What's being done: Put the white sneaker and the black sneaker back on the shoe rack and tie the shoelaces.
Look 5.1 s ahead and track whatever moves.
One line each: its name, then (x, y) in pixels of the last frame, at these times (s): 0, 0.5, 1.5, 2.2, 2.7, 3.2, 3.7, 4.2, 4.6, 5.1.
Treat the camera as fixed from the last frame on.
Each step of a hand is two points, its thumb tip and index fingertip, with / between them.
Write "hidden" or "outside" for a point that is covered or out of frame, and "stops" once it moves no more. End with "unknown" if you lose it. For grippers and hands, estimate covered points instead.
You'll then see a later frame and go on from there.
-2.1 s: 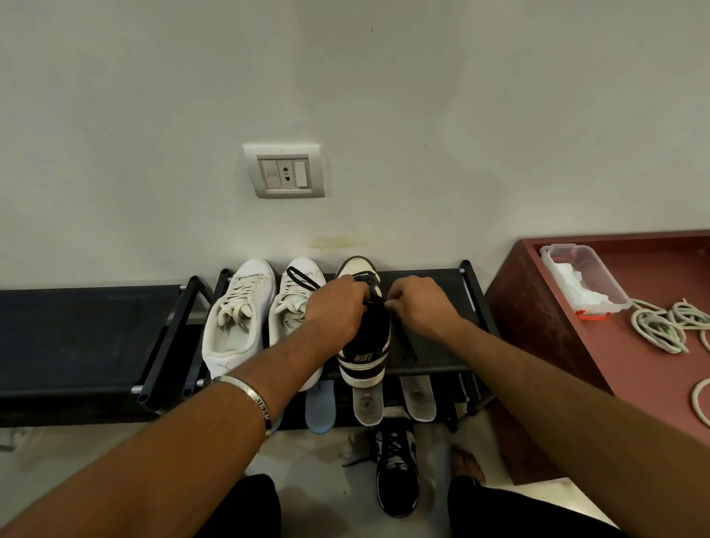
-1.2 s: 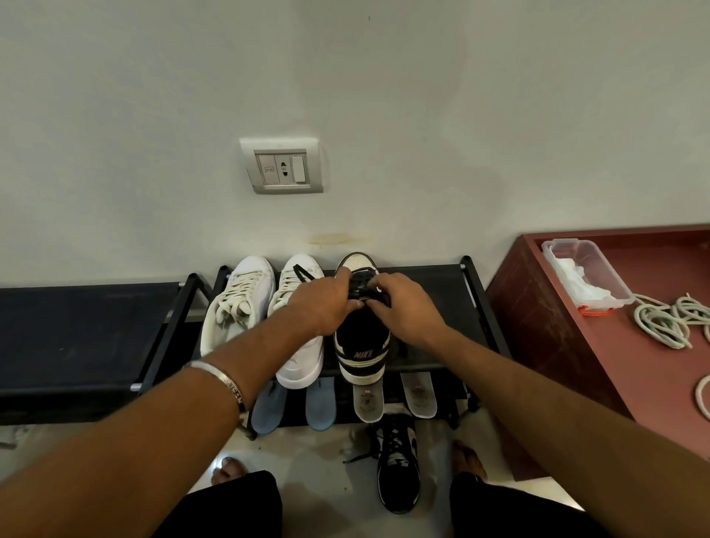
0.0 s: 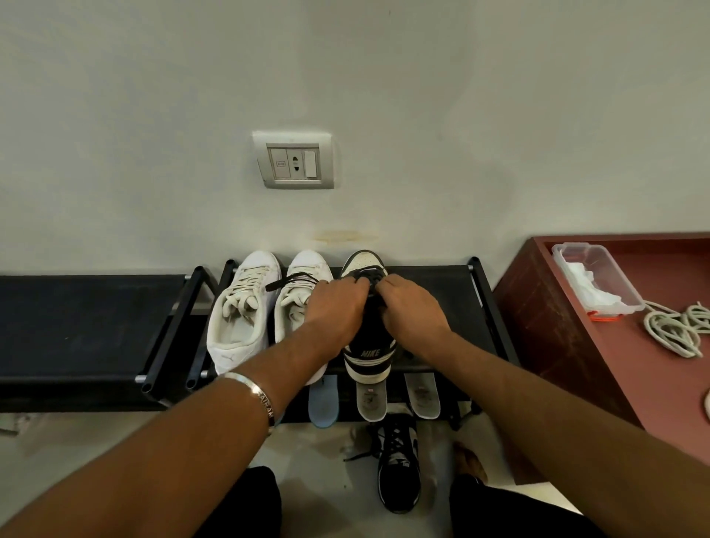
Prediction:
left hand: (360, 299)/(363, 284) (365, 300)/(364, 276) (352, 265)/(339, 268) (386, 175)/(388, 178) (390, 154)/(389, 175) (376, 116)/(377, 131) (360, 142)/(366, 153) (351, 321)/(354, 327) (357, 281)/(374, 300) (375, 286)/(377, 279)
right hand: (387, 301)/(378, 291) (384, 292)/(377, 279) (402, 302)/(397, 312) (400, 165)/(388, 175) (386, 105)/(392, 120) (397, 192)/(381, 189) (376, 214)/(368, 217) (382, 244)/(372, 238) (367, 265)/(359, 269) (353, 351)/(371, 356)

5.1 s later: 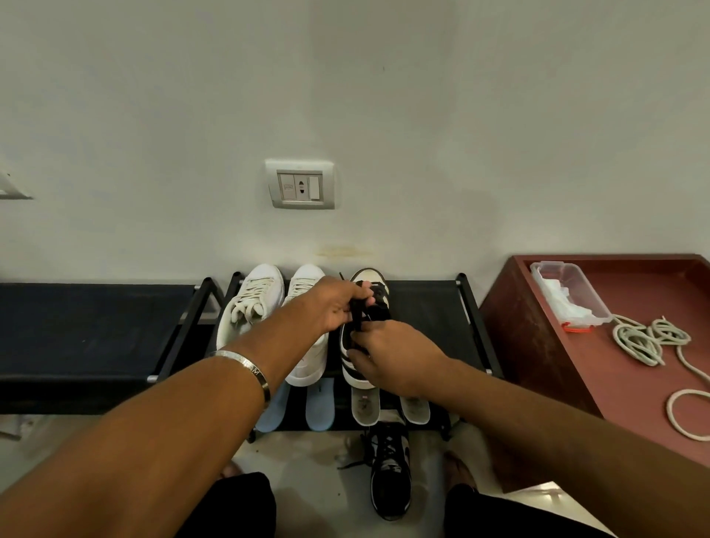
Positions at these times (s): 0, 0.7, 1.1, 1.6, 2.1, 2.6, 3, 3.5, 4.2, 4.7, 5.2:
left hand: (370, 295)/(372, 289) (373, 319)/(370, 339) (390, 320)/(382, 341) (366, 327)/(371, 334) (358, 342)/(365, 337) (382, 365)/(362, 332) (361, 367)/(364, 349) (362, 369)/(361, 342) (391, 384)/(385, 360) (395, 443)/(390, 425) (384, 466)/(378, 446)
right hand: (349, 349)/(365, 355) (348, 357)/(349, 338) (361, 363)/(358, 345) (363, 362)/(369, 359) (366, 348)/(366, 349) (375, 336)/(375, 331) (380, 340)/(371, 316) (381, 333)/(374, 323) (407, 403)/(411, 398) (425, 445)/(431, 448) (411, 461)/(415, 454)

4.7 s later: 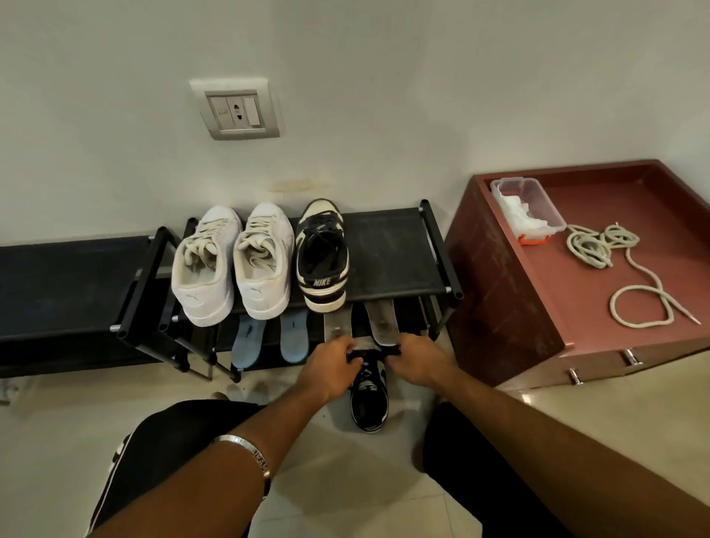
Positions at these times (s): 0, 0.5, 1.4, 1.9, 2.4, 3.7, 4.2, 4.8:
black and white Nike sneaker: (369, 388) (369, 388) (369, 386) (366, 391) (368, 407) (391, 395) (399, 313) (390, 260)
left hand: (360, 360)/(355, 346) (357, 385)/(352, 369) (363, 389)/(352, 369) (356, 388)/(354, 384) (351, 406)/(351, 406) (361, 383)/(361, 377) (365, 299)/(367, 301) (363, 249)/(365, 249)
right hand: (388, 359)/(394, 362) (381, 378)/(386, 373) (378, 389)/(382, 367) (378, 393)/(380, 379) (380, 412)/(383, 406) (415, 392)/(419, 389) (420, 305)/(422, 301) (407, 254)/(408, 249)

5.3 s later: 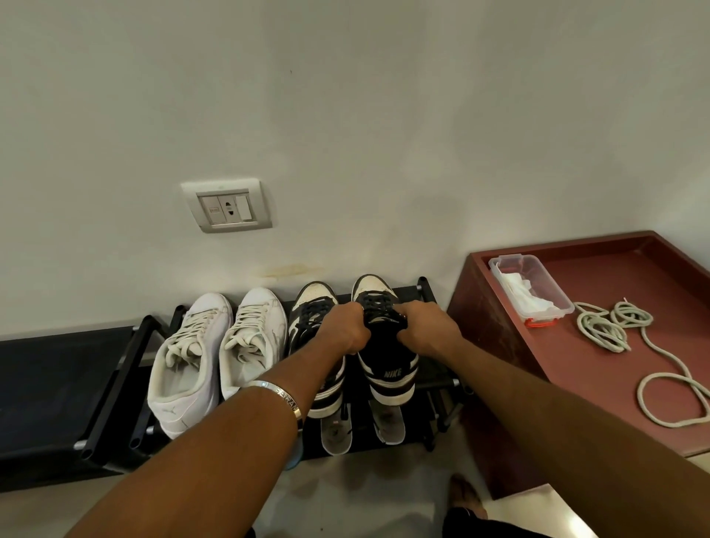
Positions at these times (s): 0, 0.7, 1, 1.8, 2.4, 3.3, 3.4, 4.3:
left hand: (359, 330)/(359, 329) (355, 286)/(354, 272) (326, 237)/(335, 226) (377, 321)/(374, 305) (363, 326)/(372, 301) (367, 224)/(363, 239) (371, 216)/(367, 231) (396, 159)/(395, 158)
right hand: (404, 334)/(391, 319) (387, 317)/(398, 316) (413, 257)/(411, 276) (390, 335)/(392, 313) (395, 335)/(382, 310) (405, 246)/(403, 254) (402, 226)/(400, 236) (395, 123)/(394, 134)

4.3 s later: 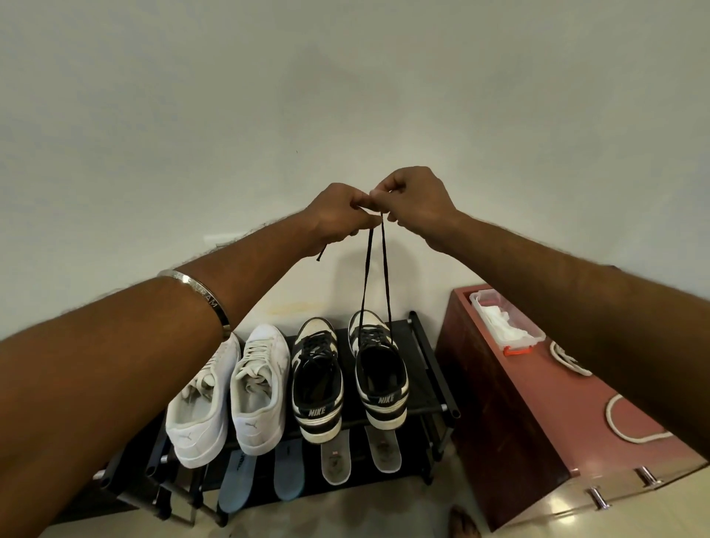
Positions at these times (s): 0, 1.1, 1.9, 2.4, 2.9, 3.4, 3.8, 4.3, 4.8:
black and white Nike sneaker: (378, 369) (380, 368) (380, 370) (380, 379) (377, 361) (377, 362) (377, 357) (375, 352) (374, 348)
left hand: (379, 219)/(379, 217) (336, 216)/(344, 217) (358, 348)/(363, 345) (375, 324)/(377, 325) (374, 346)/(377, 337) (365, 368)/(378, 358) (365, 370)/(378, 365) (392, 360)/(395, 375) (394, 354)/(396, 368)
right hand: (377, 193)/(377, 200) (382, 279)/(380, 284) (387, 297)/(376, 301) (379, 350)/(355, 346) (363, 411)/(375, 384) (357, 398)/(360, 389) (367, 402)/(371, 400) (366, 404)/(364, 396) (360, 407)/(366, 395)

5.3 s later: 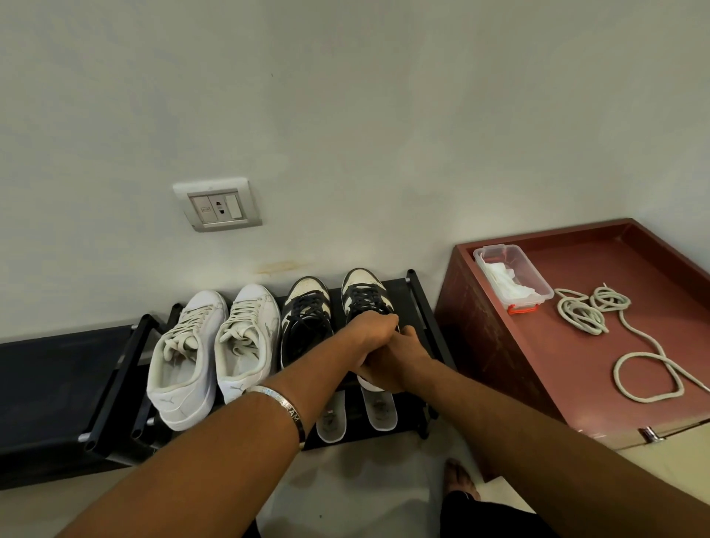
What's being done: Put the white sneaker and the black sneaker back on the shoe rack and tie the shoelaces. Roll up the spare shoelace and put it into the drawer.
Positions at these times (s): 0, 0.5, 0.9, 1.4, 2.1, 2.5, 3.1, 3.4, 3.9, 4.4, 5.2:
black and white Nike sneaker: (368, 308) (372, 325) stops
loose off-white spare shoelace: (637, 333) (637, 333) (637, 333) (637, 333) (637, 333) (637, 333) (637, 333) (637, 333) (648, 340) (657, 349) (670, 349)
left hand: (393, 317)/(391, 329) (375, 340)/(361, 322) (374, 354)/(346, 321) (373, 359)/(360, 347) (437, 339)/(411, 303) (551, 354)/(526, 313) (619, 354)/(603, 331) (610, 348)/(597, 332) (618, 356)/(618, 360) (600, 339)/(571, 316) (602, 356)/(620, 357)
right hand: (358, 356)/(361, 351) (387, 346)/(391, 326) (381, 353)/(382, 340) (387, 358)/(391, 352) (466, 368)/(479, 337) (579, 380)/(593, 357) (644, 388)/(645, 382) (618, 355)/(616, 354) (632, 366)/(631, 358) (680, 398)/(679, 382) (610, 360)/(607, 353)

